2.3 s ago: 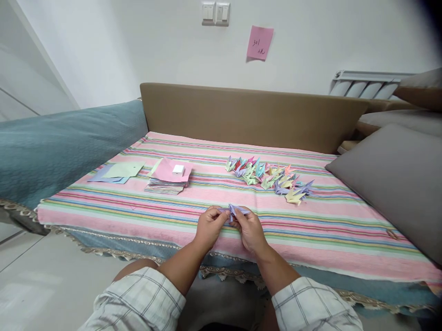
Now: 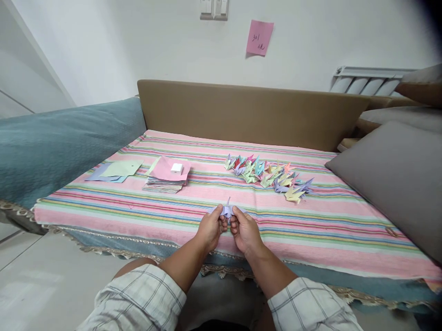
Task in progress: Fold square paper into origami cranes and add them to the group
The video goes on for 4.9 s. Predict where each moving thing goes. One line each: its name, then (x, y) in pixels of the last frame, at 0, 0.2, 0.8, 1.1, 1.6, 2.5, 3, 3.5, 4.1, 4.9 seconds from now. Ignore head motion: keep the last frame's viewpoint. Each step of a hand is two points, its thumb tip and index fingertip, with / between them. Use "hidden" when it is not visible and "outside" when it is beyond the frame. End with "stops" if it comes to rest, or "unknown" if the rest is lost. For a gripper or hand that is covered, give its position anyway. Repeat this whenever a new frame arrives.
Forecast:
lavender origami crane: (227, 211) (227, 212) (227, 212) (227, 210) (224, 203) (228, 206) (228, 205) (262, 186) stops
left hand: (224, 203)/(222, 218) (223, 203)/(222, 219) (220, 204)/(220, 210) (216, 203)/(219, 208) (213, 200)/(215, 206) (223, 205)/(222, 211) (220, 204)/(221, 211) (218, 201)/(218, 209) stops
right hand: (233, 206)/(233, 216) (232, 206)/(233, 216) (238, 203)/(236, 212) (241, 201)/(239, 210) (245, 201)/(244, 203) (237, 207)/(236, 207) (238, 206)/(237, 209) (268, 189)/(267, 192) (268, 189)/(269, 191) (267, 191)/(266, 194)

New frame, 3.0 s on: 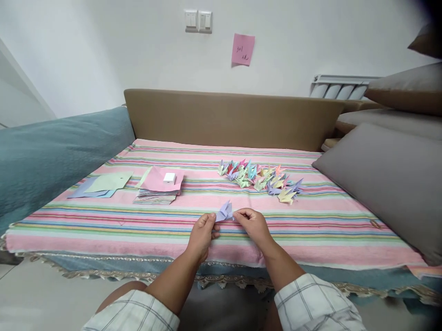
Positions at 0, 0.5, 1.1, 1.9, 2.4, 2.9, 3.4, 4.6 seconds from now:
lavender origami crane: (224, 213) (257, 190) (258, 188) (258, 191) (255, 189) (257, 187) (255, 190) (256, 192)
left hand: (217, 212)/(218, 219) (214, 210)/(215, 218) (214, 210)/(215, 219) (214, 212)/(214, 221) (215, 214)/(215, 222) (214, 214)/(214, 222) (208, 209)/(208, 218) (178, 185)/(178, 181)
right hand: (234, 213)/(234, 216) (262, 193)/(261, 196) (262, 192)/(263, 195) (261, 194)/(260, 197) (260, 192)/(260, 198) (261, 191)/(261, 197) (267, 191)/(264, 199) (236, 207)/(232, 214)

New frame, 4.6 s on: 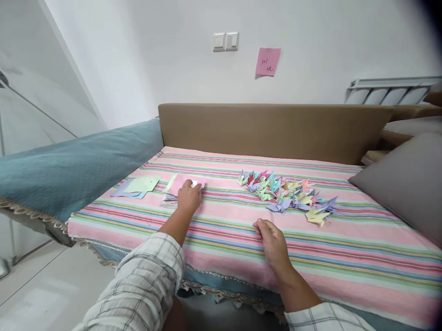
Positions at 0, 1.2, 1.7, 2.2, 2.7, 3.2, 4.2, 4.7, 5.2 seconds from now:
pink square paper sheet: (182, 185) (195, 178) (199, 191) (217, 200) (239, 212) (243, 229) (240, 223) (241, 221) (241, 219)
left hand: (200, 191)/(200, 187) (183, 167)/(183, 166) (187, 182)/(187, 181) unknown
right hand: (259, 220)/(254, 226) (257, 220)/(252, 228) (258, 221)/(252, 228) (258, 220)/(252, 228) (254, 232)/(254, 217) (261, 238)/(249, 231) (266, 236)/(260, 233) (261, 229)/(262, 234) (260, 226)/(267, 235)

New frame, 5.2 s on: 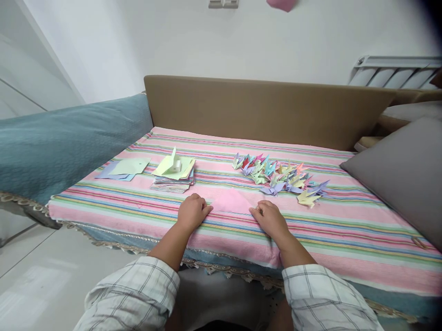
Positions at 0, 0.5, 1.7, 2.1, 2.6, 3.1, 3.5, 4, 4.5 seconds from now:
left hand: (211, 206)/(205, 211) (212, 207)/(214, 198) (237, 232)/(235, 213) (236, 231)/(235, 212) (237, 231)/(234, 213) (236, 230)/(232, 212) (234, 230)/(231, 213) (220, 221)/(215, 214) (201, 211)/(202, 207)
right hand: (252, 208)/(258, 216) (251, 209)/(259, 216) (252, 209)/(259, 215) (239, 217)/(235, 208) (250, 220)/(248, 214) (241, 222)/(234, 214) stops

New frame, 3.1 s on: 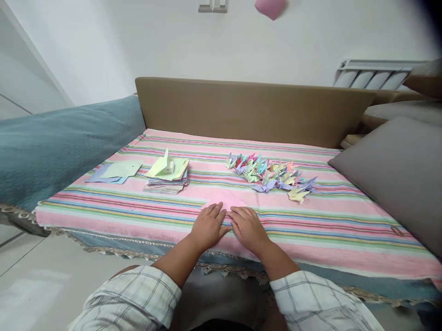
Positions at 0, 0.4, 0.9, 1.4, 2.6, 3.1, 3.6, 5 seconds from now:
left hand: (230, 229)/(226, 211) (228, 229)/(225, 212) (213, 221)/(209, 214) (195, 211)/(196, 207) (205, 205)/(203, 210) (205, 208)/(205, 208) (218, 214)/(222, 207) (208, 211)/(207, 202)

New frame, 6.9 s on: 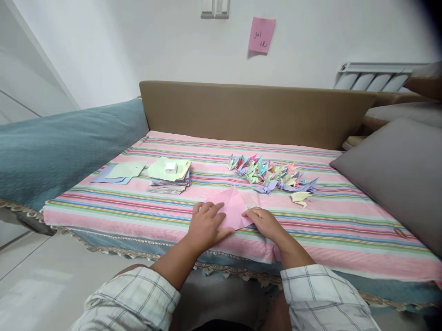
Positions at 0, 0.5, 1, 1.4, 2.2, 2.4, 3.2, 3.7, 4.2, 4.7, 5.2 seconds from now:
pink square paper sheet: (232, 209) (232, 210) (228, 209) (227, 211) (226, 206) (225, 202) (229, 201) (228, 201) (227, 200) (228, 201) (223, 202)
left hand: (229, 227)/(226, 217) (214, 216)/(216, 216) (208, 212)/(213, 214) (205, 212)/(211, 211) (203, 211)/(203, 212) (205, 207)/(201, 210) (219, 214)/(223, 204) (232, 232)/(228, 210) (232, 232)/(228, 210) (225, 229)/(222, 209) (204, 218)/(202, 213)
right hand: (247, 211)/(241, 217) (242, 222)/(240, 230) (246, 221)/(234, 211) (250, 219)/(238, 211) (244, 217)/(240, 211) (245, 212)/(245, 213) (244, 207)/(250, 209) (241, 208)/(240, 206) (239, 219)/(229, 210) (252, 214)/(244, 210) (251, 214)/(245, 210)

